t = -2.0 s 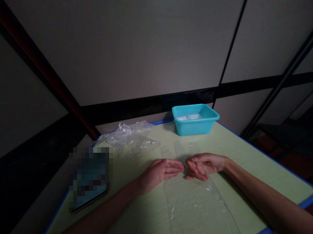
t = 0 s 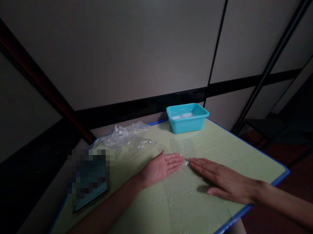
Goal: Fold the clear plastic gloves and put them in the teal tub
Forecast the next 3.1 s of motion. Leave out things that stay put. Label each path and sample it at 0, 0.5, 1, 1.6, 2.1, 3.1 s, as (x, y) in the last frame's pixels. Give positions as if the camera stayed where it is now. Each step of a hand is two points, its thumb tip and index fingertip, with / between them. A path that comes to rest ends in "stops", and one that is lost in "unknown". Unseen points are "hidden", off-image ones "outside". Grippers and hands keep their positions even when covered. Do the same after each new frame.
left hand: (166, 149)/(182, 155) (168, 152)/(183, 159) (161, 145)/(177, 151) (160, 149)/(179, 159) (165, 156)/(170, 148) (170, 167)/(171, 147)
right hand: (208, 195)/(191, 165) (218, 214)/(197, 175) outside/(219, 196) outside/(212, 204) (185, 153)/(174, 145) (181, 147)/(170, 139)

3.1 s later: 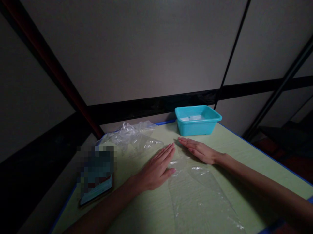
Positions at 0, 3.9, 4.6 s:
left hand: (177, 172)/(179, 150) outside/(235, 232) outside/(231, 224)
right hand: (189, 151)/(178, 142) (175, 147)/(165, 142) (174, 155)/(166, 144)

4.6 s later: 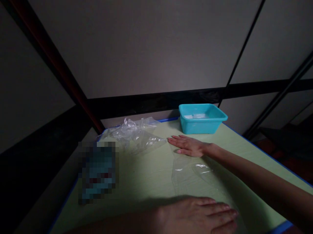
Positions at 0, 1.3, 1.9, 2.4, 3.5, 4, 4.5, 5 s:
clear plastic glove: (200, 182) (200, 182) (200, 182) (200, 182) (200, 182) (203, 195) (205, 180) (194, 157)
left hand: outside/(236, 225) outside/(239, 228) outside (209, 194)/(238, 209) (182, 142)/(207, 164) (181, 144)/(202, 168) (181, 143)/(201, 167) (176, 138)/(199, 162)
right hand: (177, 153)/(168, 141) (186, 191)/(169, 170) (186, 195)/(169, 170) (215, 133)/(189, 136) outside outside (239, 190)/(228, 193) (211, 141)/(209, 146)

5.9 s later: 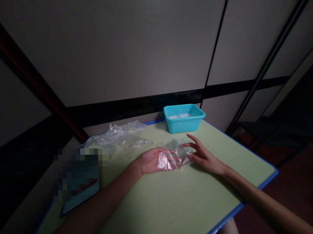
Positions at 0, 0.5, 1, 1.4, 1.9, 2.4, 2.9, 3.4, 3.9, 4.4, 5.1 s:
left hand: (167, 149)/(178, 153) (167, 149)/(178, 152) (162, 146)/(160, 136) (167, 152)/(167, 145) (168, 154)/(167, 143) (170, 156)/(168, 142) (182, 181)/(178, 158) (166, 161)/(170, 151) (167, 166)/(172, 157) (165, 161)/(168, 149) (167, 162)/(167, 149)
right hand: (190, 156)/(188, 135) (195, 157)/(197, 140) (197, 156)/(198, 139) (197, 157)/(191, 151) (197, 157)/(189, 151) (193, 160)/(187, 149) (184, 180)/(179, 155) (197, 163)/(189, 155) (202, 158)/(195, 152) (203, 159)/(196, 152) (200, 159)/(196, 150)

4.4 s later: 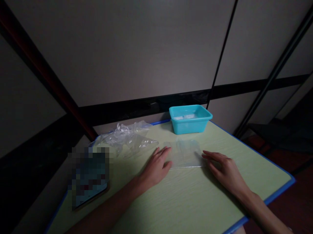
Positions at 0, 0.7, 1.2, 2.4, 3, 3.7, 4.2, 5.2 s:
right hand: (209, 162)/(202, 154) (206, 161)/(202, 152) (195, 188)/(188, 165) (204, 181)/(196, 167) (213, 172)/(209, 166) (212, 169)/(203, 164) (209, 162)/(201, 160) (209, 163)/(202, 163)

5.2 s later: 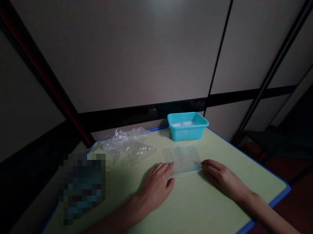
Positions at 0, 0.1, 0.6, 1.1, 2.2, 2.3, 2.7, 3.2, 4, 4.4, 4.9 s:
clear plastic glove: (183, 161) (183, 161) (184, 161) (186, 174) (174, 181) stops
left hand: (172, 179)/(175, 166) (172, 179)/(176, 165) (169, 174)/(174, 172) (169, 160)/(166, 165) (158, 155)/(159, 153) (154, 162)/(156, 161) (154, 169)/(158, 169) stops
right hand: (207, 171)/(200, 171) (207, 171)/(199, 168) (205, 165)/(203, 168) (205, 157)/(207, 160) (196, 164)/(192, 164) (187, 163)/(182, 156) (176, 179)/(173, 156) (179, 184)/(174, 157) unknown

